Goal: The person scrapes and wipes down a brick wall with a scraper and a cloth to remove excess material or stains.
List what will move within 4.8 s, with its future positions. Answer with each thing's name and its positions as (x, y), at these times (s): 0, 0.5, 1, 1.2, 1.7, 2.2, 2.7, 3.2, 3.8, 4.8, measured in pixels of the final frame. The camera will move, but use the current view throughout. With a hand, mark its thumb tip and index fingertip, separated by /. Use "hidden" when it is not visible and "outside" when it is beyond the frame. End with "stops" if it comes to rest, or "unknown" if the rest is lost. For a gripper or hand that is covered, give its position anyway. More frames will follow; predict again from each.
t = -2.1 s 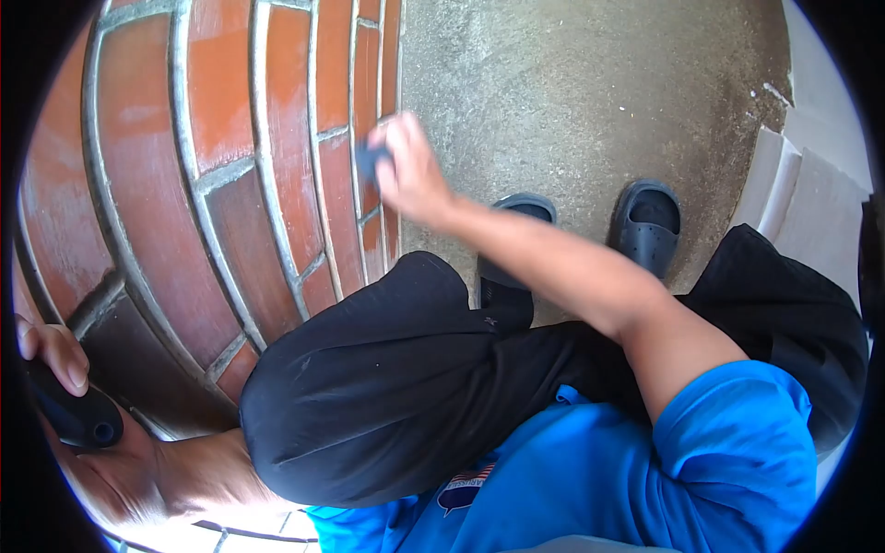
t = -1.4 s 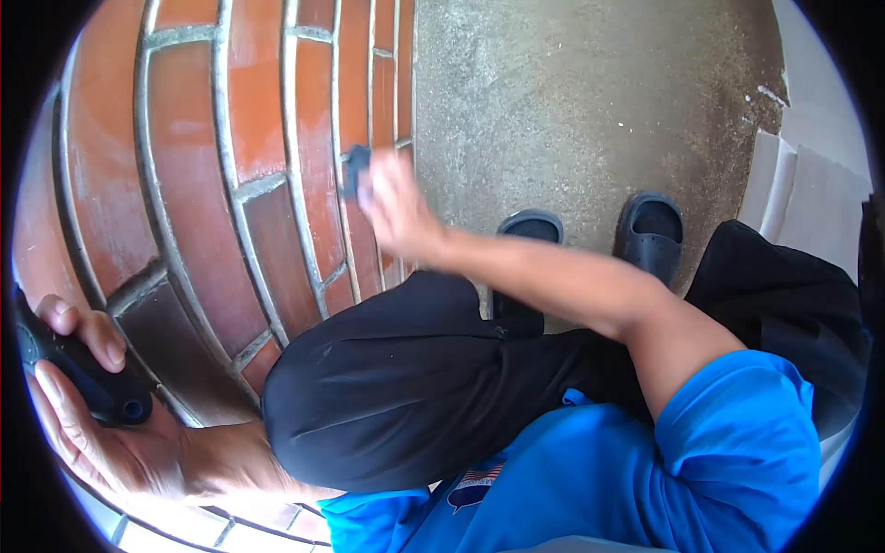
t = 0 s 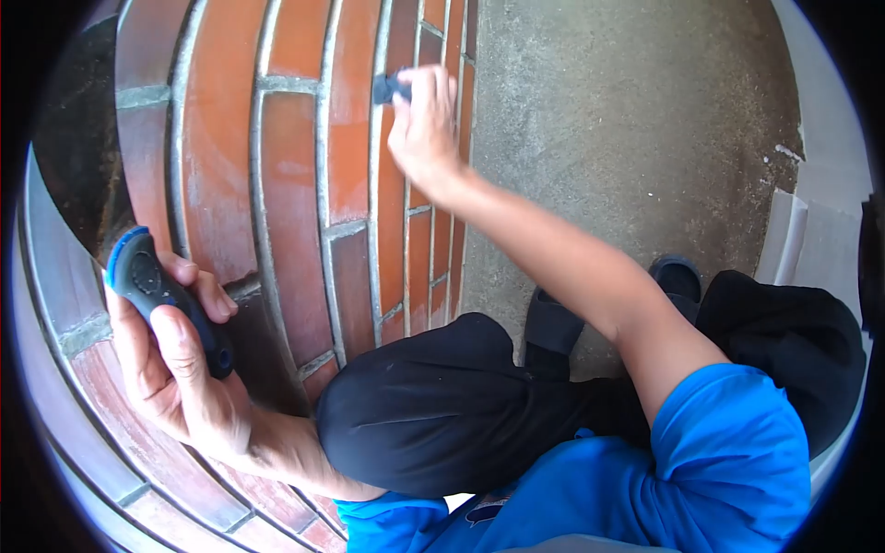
metal scraper with black and blue handle: (127, 252) (121, 256) (118, 241) (115, 227) (116, 221) (119, 228) (72, 259) (69, 226) (199, 292) hidden
dark gray cloth: (391, 88) (335, 75) outside (314, 135) (355, 45) outside outside outside outside outside
left hand: (161, 310)/(140, 234) (154, 317)/(136, 236) (155, 309)/(138, 235) (147, 296)/(132, 221) (150, 294)/(132, 220) (155, 295)/(136, 220) (114, 321)/(105, 241) (99, 285)/(107, 211) (188, 359)/(144, 276) (193, 394)/(168, 296)
right hand: (395, 115)/(398, 99) (353, 105)/(341, 92) outside (331, 154)/(320, 154) (360, 70)/(355, 55) outside outside outside outside unknown

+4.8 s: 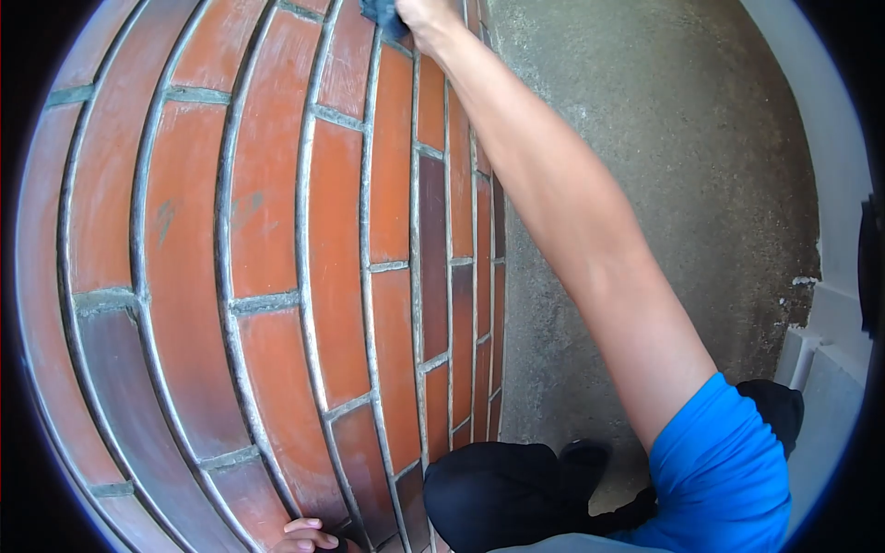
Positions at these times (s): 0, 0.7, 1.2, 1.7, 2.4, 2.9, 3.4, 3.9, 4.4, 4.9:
dark gray cloth: (384, 14) (291, 50) (244, 51) (214, 167) outside outside hidden hidden (67, 289) (172, 323)
left hand: outside/(298, 544) outside outside outside outside outside outside outside outside outside
right hand: outside (305, 109)/(282, 82) (262, 93)/(236, 58) (225, 225)/(196, 186) outside outside unknown

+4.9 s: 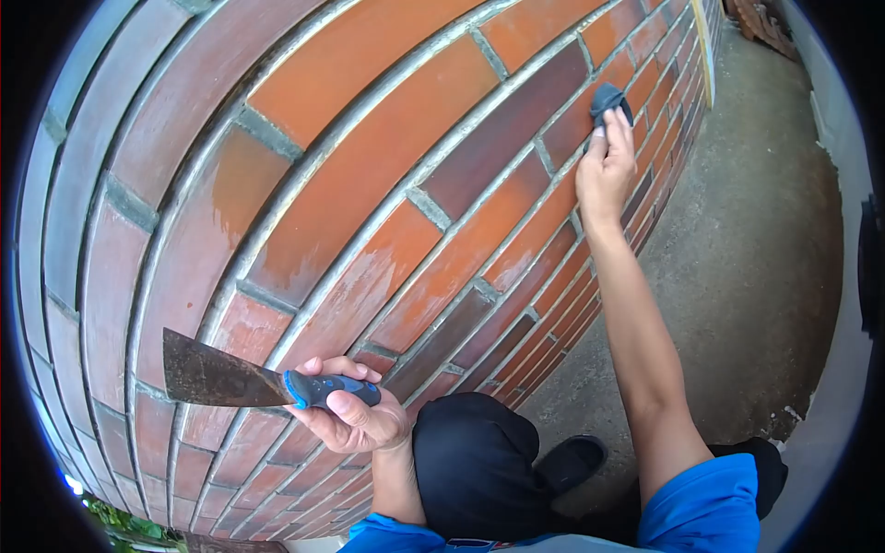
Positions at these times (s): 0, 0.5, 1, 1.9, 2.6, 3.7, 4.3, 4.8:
metal scraper with black and blue handle: (279, 388) (253, 394) (260, 317) (398, 204) (463, 180) (525, 181) (561, 57) (582, 40)
dark gray cloth: (608, 104) (529, 36) (552, 1) (562, 86) outside (773, 268) (763, 299) (751, 310)
left hand: (332, 399)/(280, 373) (313, 395)/(234, 400) (299, 345)/(235, 332) (427, 230)/(384, 211) (449, 225)/(430, 173) (514, 213)/(535, 187) (551, 84)/(572, 86) (578, 57)/(580, 58)
right hand: (586, 135)/(590, 108) (508, 83)/(497, 43) (558, 21)/outside (575, 105)/(551, 85) outside (793, 246)/(778, 226) (780, 277)/(765, 261) (770, 291)/(755, 275)

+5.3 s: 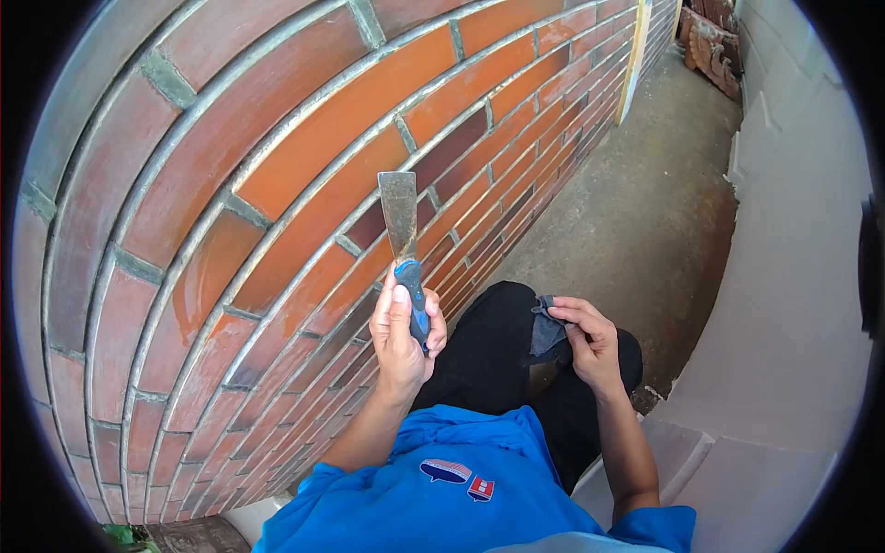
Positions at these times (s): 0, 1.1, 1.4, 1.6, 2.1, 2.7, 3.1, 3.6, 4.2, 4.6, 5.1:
metal scraper with black and blue handle: (405, 257) (327, 328) (327, 331) (328, 330) (322, 330) (312, 360) (311, 371) (309, 321) (265, 357) (236, 364) (215, 351)
dark gray cloth: (549, 330) (512, 353) (507, 356) (502, 359) (496, 353) (279, 269) (300, 241) (396, 251) (251, 219) (226, 148) (113, 231)
left hand: (394, 286)/(405, 252) (316, 358)/(345, 343) (318, 365)/(340, 344) (318, 363)/(349, 354) (313, 360)/(336, 342) (305, 390)/(310, 356) (306, 401)/(304, 367) (301, 359)/(303, 319) (264, 392)/(267, 347) (248, 399)/(227, 350) (234, 376)/(202, 342)
right hand: (567, 321)/(552, 312) (531, 345)/(515, 338) (529, 347)/(512, 340) (525, 350)/(507, 343) (512, 333)/(516, 312) (280, 270)/(279, 261) (297, 237)/(303, 232) (397, 219)/(405, 224) (256, 220)/(251, 202) (218, 144)/(222, 128) (126, 211)/(127, 205)

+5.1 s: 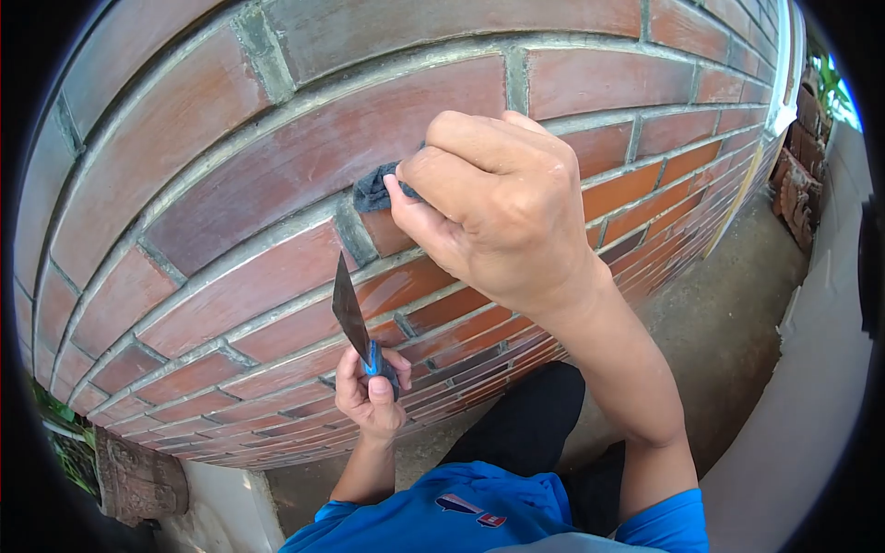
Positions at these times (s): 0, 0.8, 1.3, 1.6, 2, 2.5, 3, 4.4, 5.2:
metal scraper with black and blue handle: (366, 351) (374, 341) (364, 348) (366, 344) (364, 346) (314, 363) (239, 335) (336, 260) (320, 186)
dark gray cloth: (380, 188) (422, 158) (312, 143) (516, 50) (312, 122) (370, 56) (287, 152) (498, 141) (561, 253)
left hand: (380, 384)/(351, 336) (387, 379)/(358, 331) (379, 382)/(357, 333) (378, 383)/(352, 339) (379, 383)/(350, 339) (344, 394)/(302, 341) (279, 377)/(226, 323) (352, 313)/(291, 265) (348, 274)/(285, 181)
right hand: (411, 180)/(431, 179) (469, 182)/(486, 181) (332, 160)/(353, 166) (500, 21)/(514, 36) (339, 154)/(343, 141) (385, 81)/(402, 87) (313, 174)/(314, 166) (489, 121)/(507, 120) (553, 233)/(564, 229)

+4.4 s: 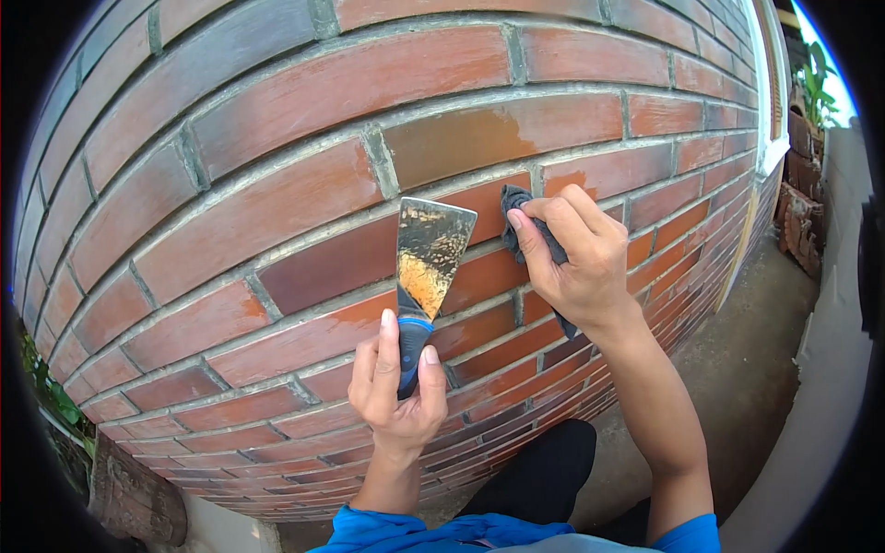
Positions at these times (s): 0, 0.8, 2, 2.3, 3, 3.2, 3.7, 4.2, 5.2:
metal scraper with black and blue handle: (418, 310) (425, 257) (368, 350) (372, 375) (363, 380) (373, 376) (365, 373) (366, 378) (390, 374)
dark gray cloth: (527, 232) (569, 304) (356, 130) (620, 125) (658, 162) (613, 201) (547, 238) (696, 152) (710, 152)
left hand: (423, 351)/(388, 310) (436, 313)/(406, 251) (395, 385)/(343, 360) (399, 398)/(346, 378) (396, 391)/(353, 380) (396, 388)/(364, 376) (392, 380)/(359, 368) (391, 384)/(357, 371) (418, 378)/(375, 380)
right hand: (521, 220)/(532, 219) (564, 291)/(571, 287) (374, 155)/(390, 161) (627, 93)/(632, 105) (665, 158)/(667, 166) (619, 204)/(629, 212) (550, 246)/(570, 248) (714, 118)/(714, 128) (716, 124)/(718, 130)

